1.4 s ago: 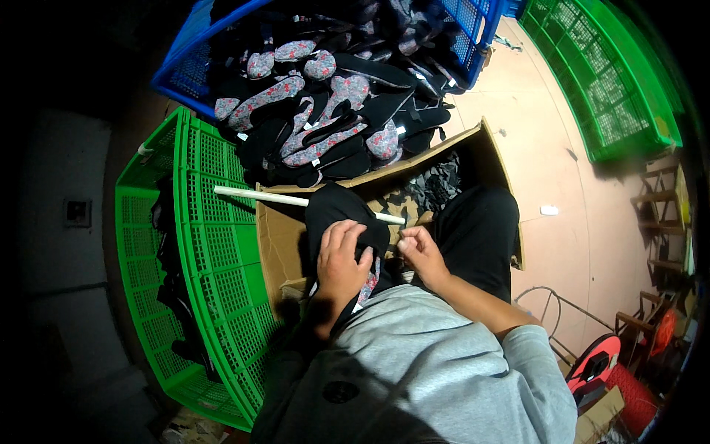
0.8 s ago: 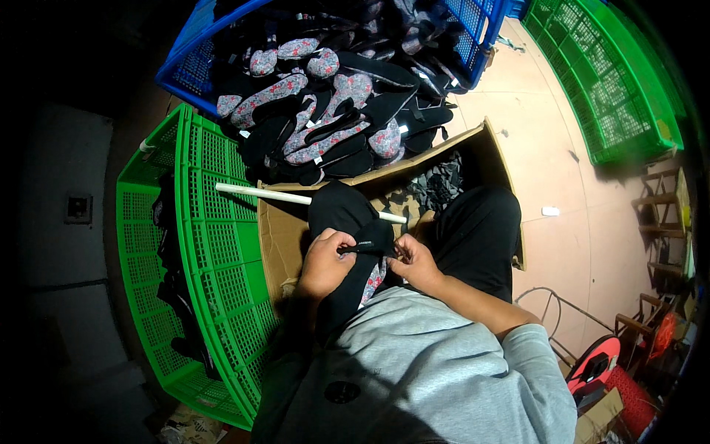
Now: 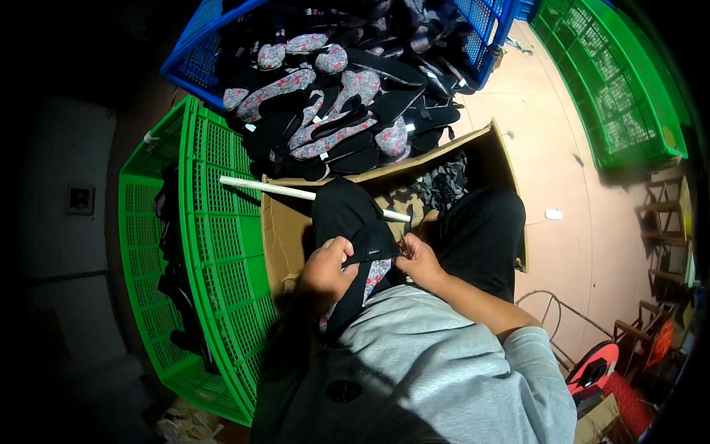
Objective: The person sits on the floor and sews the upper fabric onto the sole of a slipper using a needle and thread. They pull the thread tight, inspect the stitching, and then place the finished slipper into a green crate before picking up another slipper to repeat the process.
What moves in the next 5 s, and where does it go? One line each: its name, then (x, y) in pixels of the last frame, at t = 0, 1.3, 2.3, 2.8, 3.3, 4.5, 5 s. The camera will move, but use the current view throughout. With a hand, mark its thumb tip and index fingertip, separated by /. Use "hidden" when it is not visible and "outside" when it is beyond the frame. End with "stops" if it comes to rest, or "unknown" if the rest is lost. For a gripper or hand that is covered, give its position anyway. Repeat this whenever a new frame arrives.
black slipper with floral lining: (364, 274) (346, 241) (352, 246) (358, 259) (359, 267) stops
small metal thread snips: (404, 243) hidden (423, 237) (422, 247) hidden (405, 252) (396, 258)
left hand: (354, 267)/(349, 255) (331, 242)/(332, 234) (314, 236)/(315, 229) (353, 249)/(352, 241) (382, 263)/(381, 253) (381, 254)/(377, 253) (380, 253)/(376, 252)
right hand: (395, 259)/(403, 254) (399, 276)/(390, 243) (407, 245)/(401, 239) (399, 262)/(401, 248) (396, 272)/(395, 254) (409, 260)/(401, 247) (404, 267)/(396, 253)

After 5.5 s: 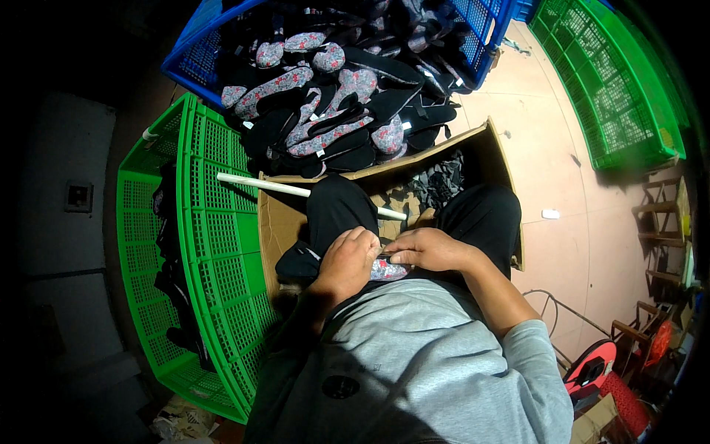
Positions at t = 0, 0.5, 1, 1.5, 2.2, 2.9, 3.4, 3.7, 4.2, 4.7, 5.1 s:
black slipper with floral lining: (355, 266) (355, 266) (355, 265) (357, 265) (361, 262) (342, 250) (354, 254) (355, 262) (359, 266) (360, 261) (361, 260)
small metal thread snips: (388, 254) (388, 254) (388, 253) (399, 253) (413, 227) (409, 231) (388, 230) (393, 235) (390, 242) (389, 246) (388, 251)
left hand: (376, 248)/(372, 247) (377, 246)/(372, 246) (376, 245)/(372, 245) (364, 233)/(368, 219) (372, 250)/(363, 224) (340, 220)/(361, 220) (343, 219)/(355, 222) (351, 231)/(361, 232) (363, 252)/(361, 236) (363, 261)/(366, 244) (365, 259)/(364, 244)
right hand: (396, 261)/(388, 251) (394, 259)/(388, 251) (395, 260)/(388, 251) (402, 273)/(396, 259) (398, 230)/(398, 240) (394, 232)/(391, 244) (373, 233)/(378, 244) (377, 245)/(386, 258) (376, 254)/(385, 263) (379, 258)/(386, 267) (378, 260)/(383, 272)

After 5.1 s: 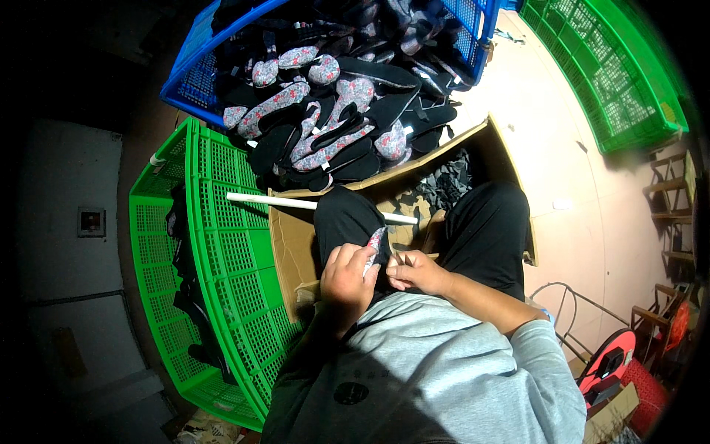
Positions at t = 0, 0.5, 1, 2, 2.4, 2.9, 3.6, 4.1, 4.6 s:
small metal thread snips: (397, 259) (400, 248) (396, 248) (398, 243) (399, 244) (397, 247) (390, 248) stops
right hand: (388, 268)/(394, 280) (397, 248)/(399, 242) (392, 257)/(397, 241) (397, 250)/(398, 238) (399, 253)/(398, 239) (398, 250)/(398, 241) (392, 258)/(396, 247) stops

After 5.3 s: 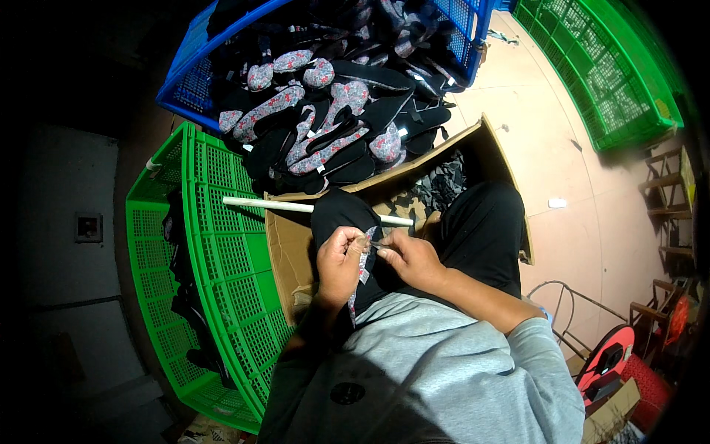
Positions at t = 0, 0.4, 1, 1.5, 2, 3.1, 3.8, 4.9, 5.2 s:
small metal thread snips: (380, 246) (383, 246) (381, 260) (382, 256) (383, 258) (383, 259) (380, 261) (388, 249) (388, 249)
left hand: (363, 237)/(363, 239) (360, 235)/(361, 237) (358, 235)/(359, 238) (367, 233)/(368, 232) (371, 246)/(363, 240) (360, 248)/(361, 247) (360, 259)/(363, 249) (336, 231)/(337, 223) (375, 260)/(369, 237)
right hand: (381, 253)/(389, 244) (383, 253)/(386, 250) (383, 268)/(386, 259) (383, 263)/(384, 260) (385, 262)/(383, 260) (384, 266)/(384, 262) (382, 269)/(386, 256) (390, 250)/(386, 251) (390, 249)/(386, 250)

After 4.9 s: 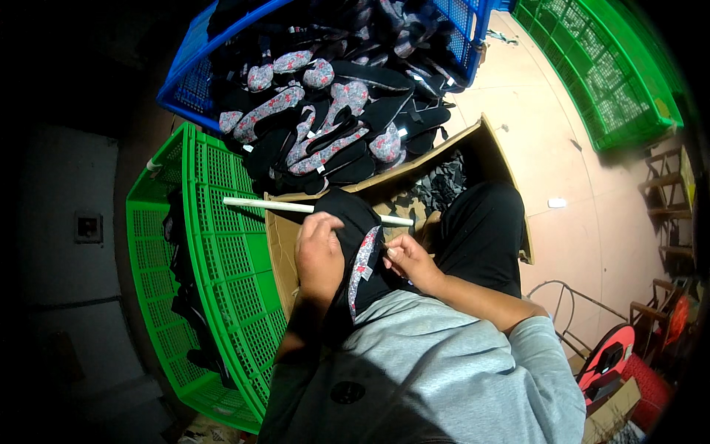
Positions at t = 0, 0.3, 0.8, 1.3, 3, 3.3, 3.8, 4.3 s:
small metal thread snips: (388, 249) (388, 249) (384, 250) (385, 248) (413, 231) (409, 231) (413, 226) (393, 227)
left hand: (336, 231)/(337, 223) (375, 260)/(369, 237) (374, 260)/(369, 238) (374, 259)/(368, 238) (376, 264)/(366, 239) stops
right hand: (390, 250)/(387, 251) (390, 249)/(386, 250) (385, 257)/(389, 248) (386, 255)/(390, 247) (398, 235)/(407, 216) (396, 234)/(405, 216) (404, 231)/(411, 213) (390, 235)/(395, 219)

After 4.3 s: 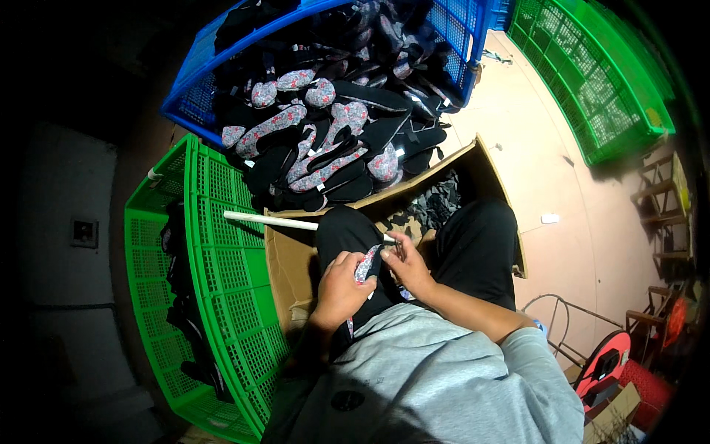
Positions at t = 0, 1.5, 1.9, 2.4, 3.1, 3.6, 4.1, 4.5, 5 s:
black slipper with floral lining: (362, 286) (360, 283) (407, 242) (429, 231) (409, 269) (385, 272) (380, 268) (377, 267) (369, 265)
small metal thread snips: (390, 244) (409, 250) hidden hidden hidden hidden hidden hidden hidden
left hand: (371, 278)/(363, 259) (371, 279)/(365, 261) (400, 275)/(408, 255) (413, 236)/(410, 225) (394, 263)/(397, 265) (370, 271)/(363, 271) (357, 265)/(353, 275) (355, 272)/(353, 276) (357, 269)/(348, 255)
right hand: (388, 252)/(392, 236) (401, 254)/(397, 260) (444, 211)/(417, 217) (448, 236)/(446, 210) (424, 285)/(418, 259) (398, 300)/(384, 278) (378, 288)/(375, 275) (376, 280)/(379, 269) (362, 253)/(362, 245)

